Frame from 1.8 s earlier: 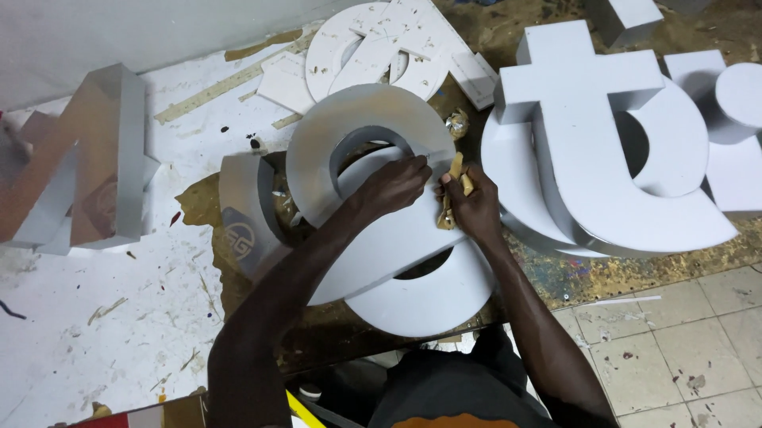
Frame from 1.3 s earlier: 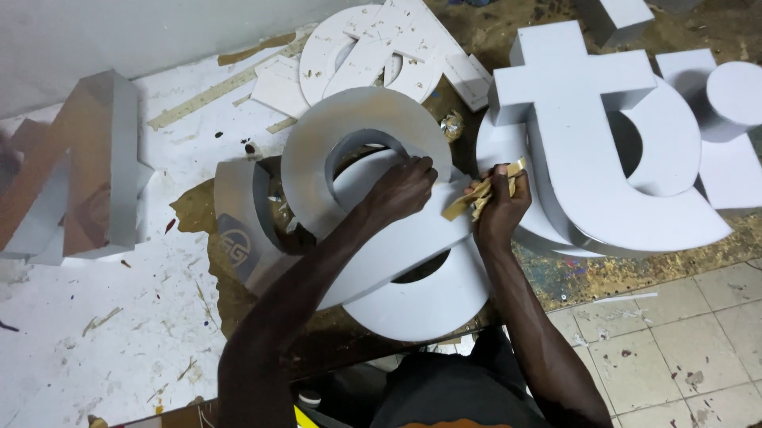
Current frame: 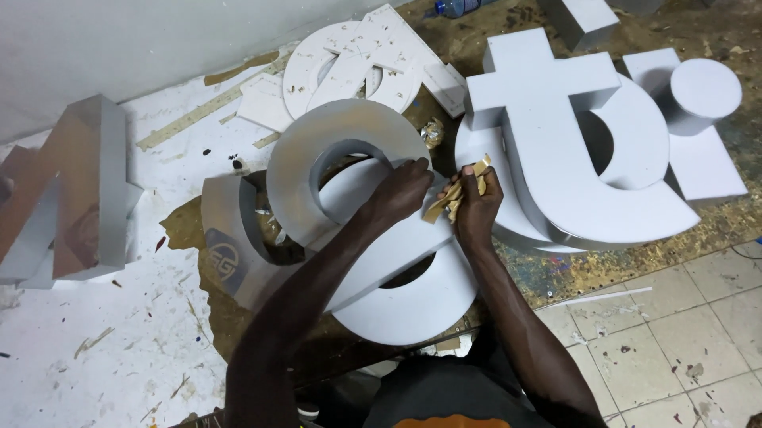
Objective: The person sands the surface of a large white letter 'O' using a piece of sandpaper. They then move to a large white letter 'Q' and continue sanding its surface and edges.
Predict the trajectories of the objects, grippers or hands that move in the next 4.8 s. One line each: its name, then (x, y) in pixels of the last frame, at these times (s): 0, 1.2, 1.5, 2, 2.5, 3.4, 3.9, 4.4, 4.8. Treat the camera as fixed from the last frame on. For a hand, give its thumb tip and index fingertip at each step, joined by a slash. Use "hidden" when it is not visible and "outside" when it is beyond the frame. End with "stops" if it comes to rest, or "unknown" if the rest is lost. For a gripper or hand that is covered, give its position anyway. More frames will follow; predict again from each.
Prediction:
crumpled wad of brown paper: (457, 194) (452, 194) (445, 195) (442, 196) (439, 196) (448, 169) (407, 162) (395, 165) (393, 167)
sheet of brown protective film: (345, 119) (345, 119) (345, 119) (345, 119) (409, 168) (341, 117) (338, 118) (381, 118) (356, 108)
left hand: (426, 184)/(425, 188) (425, 189)/(422, 177) (424, 180)/(421, 179) (420, 172)/(415, 174) (406, 157)/(403, 158) (420, 165)/(414, 163) (408, 139)/(407, 145) (377, 101)/(379, 113) (344, 95)/(348, 108)
right hand: (468, 166)/(463, 173) (466, 167)/(463, 176) (456, 169)/(456, 177) (446, 168)/(445, 178) (444, 169)/(441, 178) (457, 139)/(454, 143) (400, 165)/(407, 163) (396, 179)/(397, 162) (395, 177)/(399, 161)

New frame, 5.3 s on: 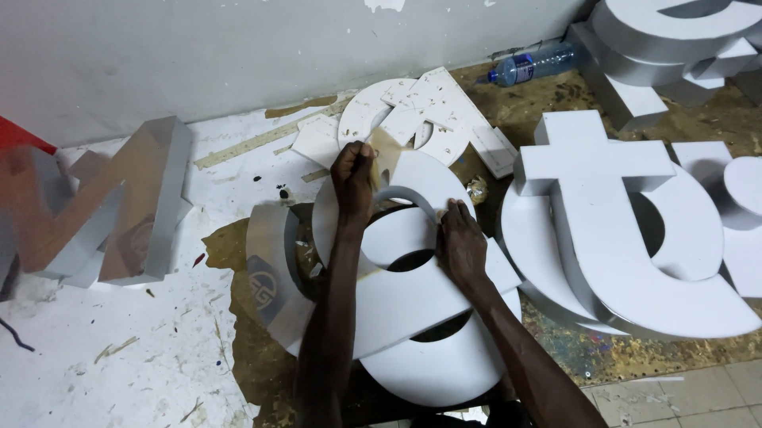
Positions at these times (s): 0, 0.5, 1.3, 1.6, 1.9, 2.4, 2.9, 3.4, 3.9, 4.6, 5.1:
crumpled wad of brown paper: (442, 218) (444, 219) (410, 163) (412, 162) (413, 165) (408, 167) (407, 172) (424, 165) (451, 174) (452, 162) (449, 164)
sheet of brown protective film: (382, 157) (386, 160) (374, 152) (366, 153) (335, 154) (251, 131) hidden hidden hidden hidden hidden
left hand: (363, 146)/(361, 156) (374, 155)/(380, 129) (385, 153)/(382, 161) (363, 150)/(364, 155) (322, 149)/(325, 152) (214, 142)/(222, 131) (393, 157)/(389, 155) (420, 165)/(394, 142) (401, 160)/(402, 158) (415, 153)/(416, 152) (418, 152)/(415, 156)
right hand: (440, 225)/(444, 218) (440, 215)/(446, 212) (402, 160)/(408, 166) (406, 163)/(407, 167) (406, 164)/(408, 169) (403, 168)/(405, 172) (413, 149)/(401, 147) (421, 154)/(419, 149) (460, 144)/(467, 147) (464, 140)/(461, 154) (458, 140)/(458, 151)

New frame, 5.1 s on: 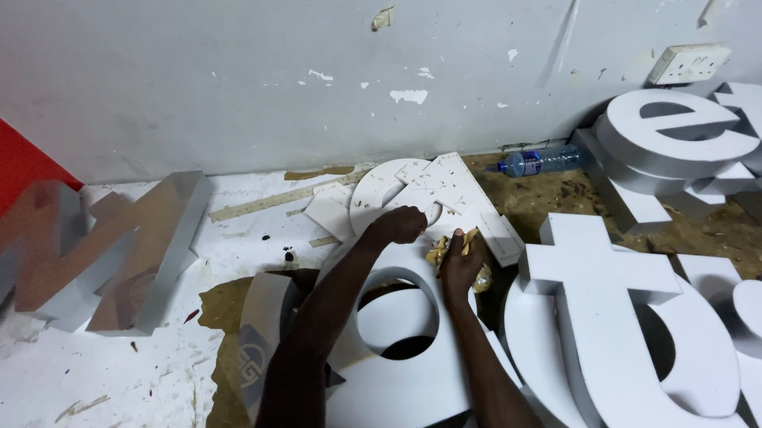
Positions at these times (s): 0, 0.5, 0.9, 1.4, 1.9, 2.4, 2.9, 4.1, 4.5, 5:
crumpled wad of brown paper: (448, 248) (446, 252) (447, 250) (443, 252) (443, 251) (441, 251) (435, 252) (403, 265) (421, 265) (419, 268)
left hand: (420, 229)/(417, 233) (420, 231)/(417, 233) (412, 224)/(411, 226) (400, 206)/(401, 208) (405, 221)/(404, 221) (374, 206)/(378, 206) (334, 201)/(338, 202) (387, 254)/(399, 245) (377, 269)/(381, 258) (376, 271)/(377, 270)
right hand: (458, 227)/(457, 237) (457, 231)/(459, 240) (458, 230)/(458, 243) (455, 231)/(454, 245) (454, 231)/(454, 247) (449, 232)/(451, 249) (447, 231)/(450, 248) (408, 236)/(404, 234) (425, 245)/(422, 241) (424, 247)/(420, 247)

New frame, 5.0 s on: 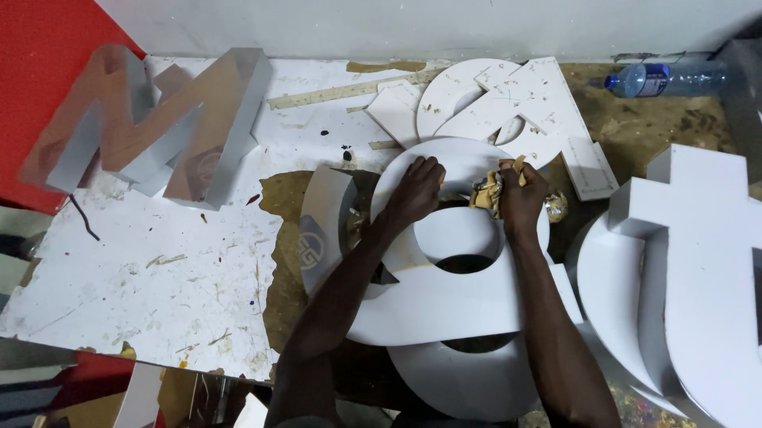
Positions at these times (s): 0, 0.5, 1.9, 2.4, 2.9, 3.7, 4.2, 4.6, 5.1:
crumpled wad of brown paper: (489, 190) (489, 192) (453, 202) (444, 209) (442, 209) (385, 214) (392, 220) (392, 213) (394, 224)
left hand: (436, 186)/(439, 185) (435, 186)/(442, 182) (419, 187)/(432, 186) (410, 189)/(418, 188) (379, 187)/(387, 192) (376, 205)/(381, 210) (380, 208)/(376, 191) (379, 206)/(378, 208) (368, 207)/(372, 186)
right hand: (501, 167)/(496, 167) (501, 169)/(496, 170) (454, 188)/(450, 175) (440, 203)/(439, 185) (439, 202)/(438, 188) (387, 225)/(392, 208) (393, 220)/(386, 204) (385, 218)/(387, 200) (385, 218)/(381, 211)

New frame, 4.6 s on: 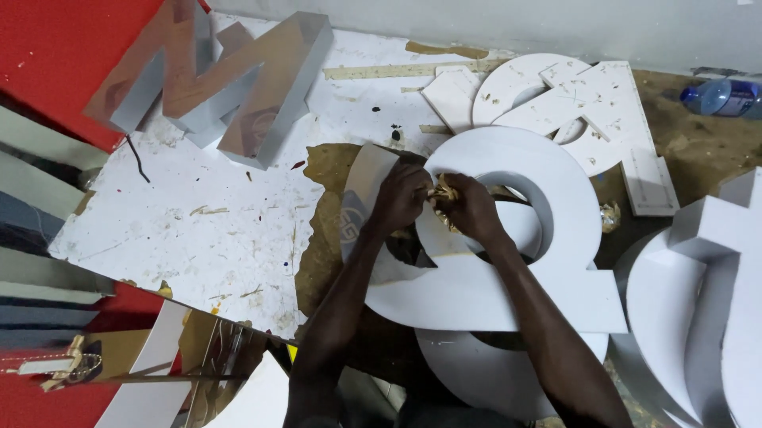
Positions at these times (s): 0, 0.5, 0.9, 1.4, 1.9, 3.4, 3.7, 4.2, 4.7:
crumpled wad of brown paper: (443, 200) (444, 211) (450, 216) (466, 228) (527, 214) (510, 198) stops
left hand: (431, 190)/(431, 192) (423, 189)/(431, 169) (419, 186)/(434, 180) (435, 200)/(437, 191) (441, 211)/(439, 205) (458, 191)/(447, 193) (444, 192)/(451, 192) (456, 195)/(459, 191) (450, 180)/(461, 178)
right hand: (436, 204)/(439, 186) (436, 204)/(433, 196) (439, 204)/(438, 206) (448, 203)/(448, 212) (561, 157)/(536, 165) (517, 160)/(516, 173) stops

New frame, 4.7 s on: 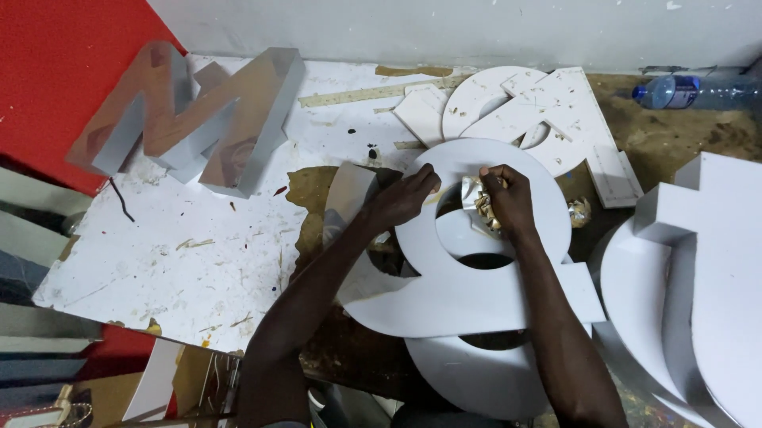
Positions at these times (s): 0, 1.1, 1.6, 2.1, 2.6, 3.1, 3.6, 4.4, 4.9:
crumpled wad of brown paper: (481, 202) (477, 207) (477, 206) (478, 205) (482, 201) (482, 202) (474, 230) (472, 256) (472, 257)
left hand: (423, 193)/(433, 190) (427, 195)/(433, 198) (423, 194)/(439, 192) (435, 183)/(461, 171) (452, 164)/(470, 162) (474, 165)/(478, 168) (412, 266)/(411, 272) (403, 282)/(407, 279) (409, 280)/(408, 273)
right hand: (482, 170)/(480, 179) (475, 176)/(473, 181) (473, 175)/(472, 178) (474, 177)/(470, 168) (482, 172)/(477, 165) (484, 162)/(472, 161) (474, 192)/(474, 213) (484, 223)/(479, 240) (485, 223)/(480, 241)

